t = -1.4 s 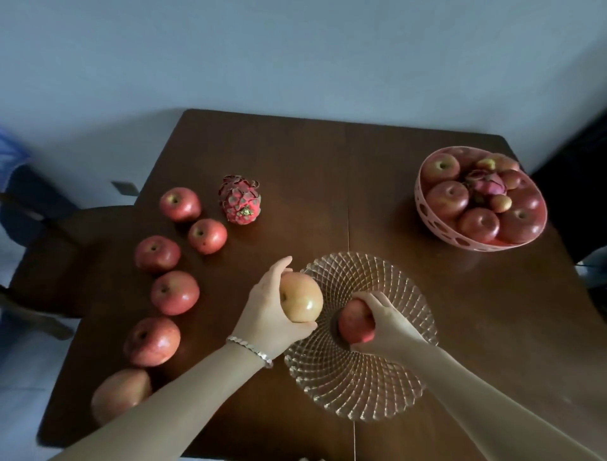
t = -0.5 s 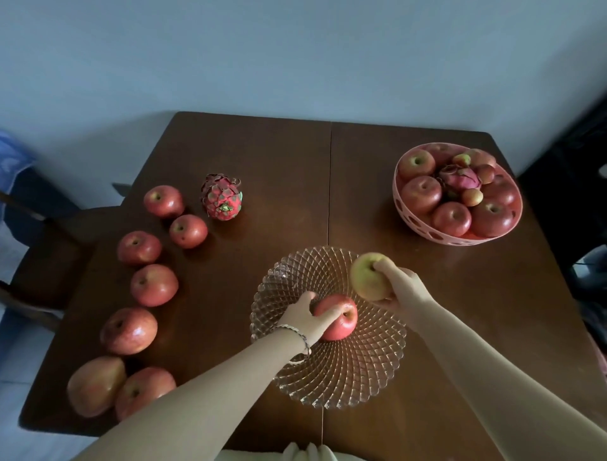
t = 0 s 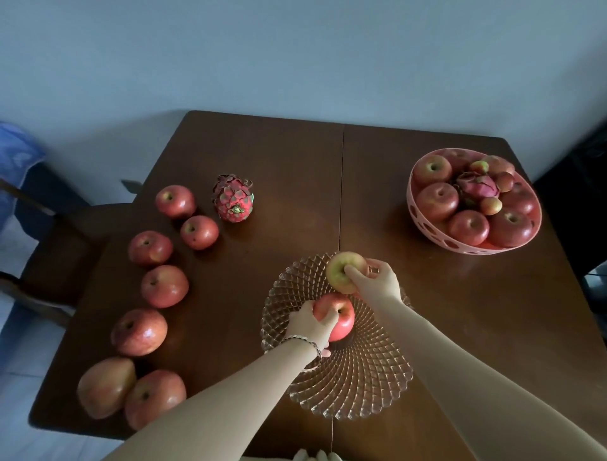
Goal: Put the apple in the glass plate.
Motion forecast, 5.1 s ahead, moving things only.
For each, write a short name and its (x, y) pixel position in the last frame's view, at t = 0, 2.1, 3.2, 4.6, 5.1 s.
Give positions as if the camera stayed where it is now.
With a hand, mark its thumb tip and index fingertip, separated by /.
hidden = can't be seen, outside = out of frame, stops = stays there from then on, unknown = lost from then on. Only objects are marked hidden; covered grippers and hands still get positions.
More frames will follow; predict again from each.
red apple: (334, 317) (343, 324) stops
yellow-green apple: (347, 272) (334, 280) stops
red apple: (164, 286) (196, 278) (381, 293) stops
dark red apple: (139, 332) (139, 332) (139, 332) (148, 327) (166, 305)
large orange-red apple: (156, 399) (156, 399) (156, 399) (156, 399) (195, 358)
left hand: (334, 305)/(321, 303) (220, 293)/(209, 260) (353, 321)/(329, 316) (163, 340)/(160, 302) (187, 318)/(172, 279)
right hand: (347, 265)/(364, 258) (344, 272)/(367, 263) (379, 288)/(389, 270) (153, 384)/(178, 337) (169, 370)/(199, 330)

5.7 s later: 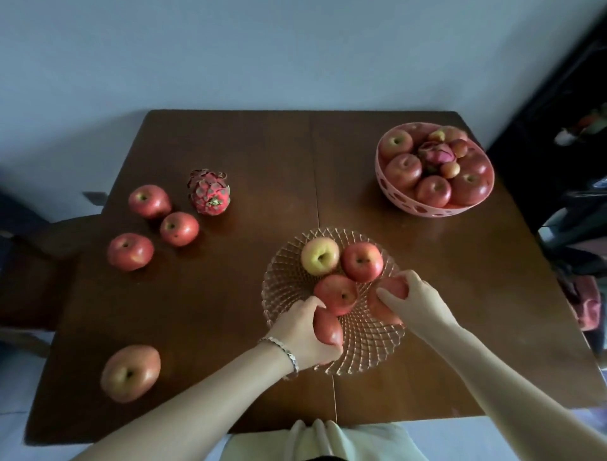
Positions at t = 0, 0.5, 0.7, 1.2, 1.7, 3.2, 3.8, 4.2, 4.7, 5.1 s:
dark red apple: (325, 329) (341, 337) (340, 337) (341, 337) (363, 322) hidden (332, 331) (342, 331) (353, 331) (360, 331)
large red-yellow apple: (131, 373) (131, 373) (131, 373) (131, 373) (131, 373) (131, 373) (187, 341) (310, 318) (316, 327) (321, 332)
left hand: (343, 345)/(330, 308) (355, 349)/(344, 316) (353, 346)/(344, 314) (354, 349)/(345, 315) (363, 319)/(338, 276) (283, 284)/(283, 278) (196, 326)/(182, 321) (281, 308)/(279, 306) (320, 337)/(308, 299) (324, 352)/(325, 300)
right hand: (377, 288)/(392, 279) (369, 279)/(384, 267) (368, 319)/(380, 270) (370, 316)/(386, 268) (347, 348)/(359, 291) (313, 307)/(316, 293) (170, 385)/(168, 308) (288, 344)/(308, 299) (311, 349)/(322, 290) (348, 328)/(332, 285)

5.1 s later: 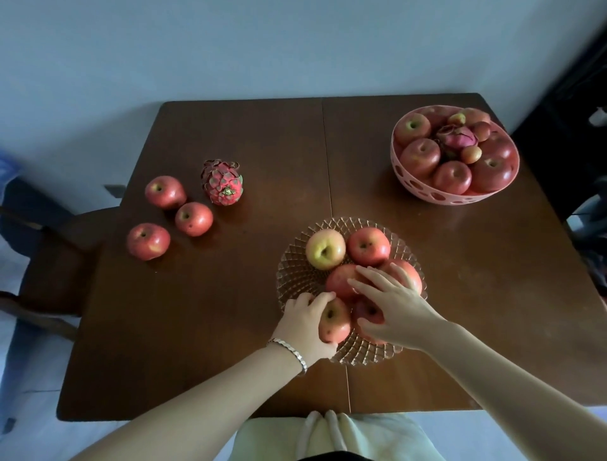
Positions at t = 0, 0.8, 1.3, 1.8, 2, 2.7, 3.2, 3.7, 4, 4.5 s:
red apple: (148, 241) (153, 237) (214, 272) (305, 282) (307, 283) (310, 278) (310, 278) (314, 278) (305, 278) (305, 278)
left hand: (335, 341)/(336, 289) (173, 250)/(149, 217) (228, 283)/(210, 252) (309, 298)/(315, 254) (306, 302)/(318, 258) (307, 279)/(312, 251) (315, 274)/(301, 255) (321, 280)/(305, 251) (286, 251)/(290, 245) (148, 200)/(148, 189)
right hand: (360, 317)/(343, 274) (259, 245)/(252, 237) (302, 253)/(293, 249) (336, 273)/(331, 254) (315, 264)/(320, 224) (321, 248)/(313, 222) (332, 244)/(324, 222) (326, 253)/(316, 225) (317, 243)/(314, 224) (193, 235)/(180, 194)

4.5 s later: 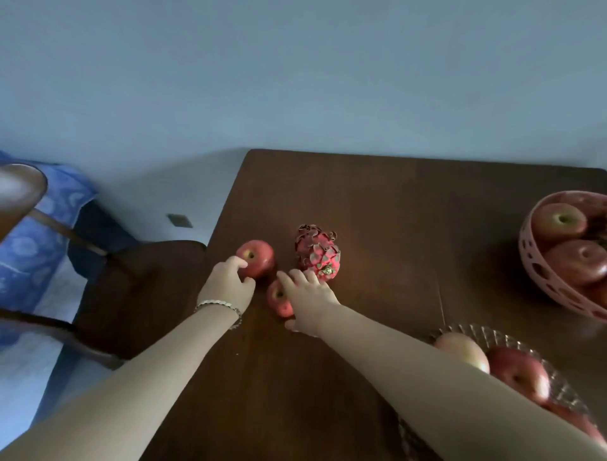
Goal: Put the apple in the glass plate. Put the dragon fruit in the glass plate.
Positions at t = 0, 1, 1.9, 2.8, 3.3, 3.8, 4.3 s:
red apple: (254, 259) (417, 379) outside outside outside stops
small red apple: (283, 298) (519, 351) (486, 393) (499, 405) (507, 405) stops
dragon fruit with sticker: (318, 253) (318, 253) (318, 253) (318, 253) (318, 253) (321, 251) (337, 257)
left hand: (247, 275)/(244, 259) (455, 424)/(423, 339) outside/(516, 427) (504, 394)/(482, 363) (510, 400)/(474, 369) (353, 262)/(325, 240) (366, 256)/(334, 233)
right hand: (288, 319)/(277, 267) (487, 380)/(503, 315) (489, 391)/(487, 365) outside/(511, 405) (513, 453)/(520, 404) (427, 261)/(420, 254) (426, 273)/(422, 270)

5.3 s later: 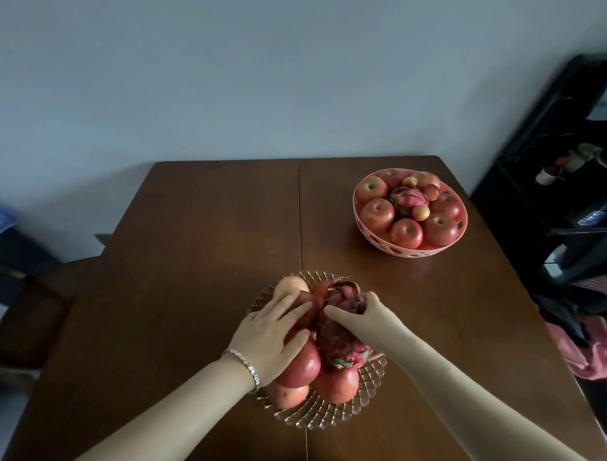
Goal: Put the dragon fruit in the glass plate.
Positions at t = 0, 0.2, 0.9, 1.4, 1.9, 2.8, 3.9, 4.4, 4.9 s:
yellow-green apple: (291, 290) (291, 290) (291, 290) (291, 290) (291, 290) hidden (279, 258) (277, 176) (282, 182)
red apple: (324, 290) (324, 290) (324, 290) (324, 290) (324, 290) hidden (318, 260) (303, 179) hidden
dark red apple: (337, 382) (337, 382) (337, 382) (337, 382) (337, 382) (337, 382) (325, 341) (306, 237) (308, 238)
large orange-red apple: (363, 339) (363, 339) (363, 339) (363, 339) (363, 339) (363, 339) (354, 299) (331, 215) (329, 218)
large red-yellow apple: (287, 392) (287, 392) (287, 392) (287, 392) (287, 392) (287, 392) (279, 353) (270, 241) (274, 239)
red apple: (262, 331) (262, 331) (262, 331) hidden hidden hidden (253, 299) (254, 204) (258, 205)
red apple: (297, 361) (297, 361) (297, 361) (297, 361) (293, 365) (292, 353) (278, 324) (270, 221) (274, 217)
small red apple: (303, 310) (303, 310) (303, 310) (296, 309) (295, 312) (292, 304) (281, 278) (277, 190) (280, 191)
dragon fruit with sticker: (345, 325) (339, 325) (341, 329) (341, 329) (341, 329) (341, 329) (325, 291) (310, 201) (311, 201)
patterned glass plate: (317, 349) (317, 349) (317, 349) (317, 349) (317, 349) (317, 349) (303, 313) (291, 217) (292, 219)
left hand: (306, 328)/(313, 295) (304, 329)/(298, 296) (278, 319)/(267, 300) (305, 323)/(305, 286) (314, 335)/(280, 289) (310, 342)/(276, 287) (246, 261)/(255, 297) (249, 177)/(255, 203) (249, 180)/(254, 207)
right hand: (323, 307)/(353, 301) (315, 309)/(357, 298) (364, 310)/(372, 321) (364, 314)/(378, 322) (361, 316)/(372, 324) (290, 302)/(291, 285) (346, 261)/(343, 292) (324, 185)/(330, 211) (328, 189)/(336, 211)

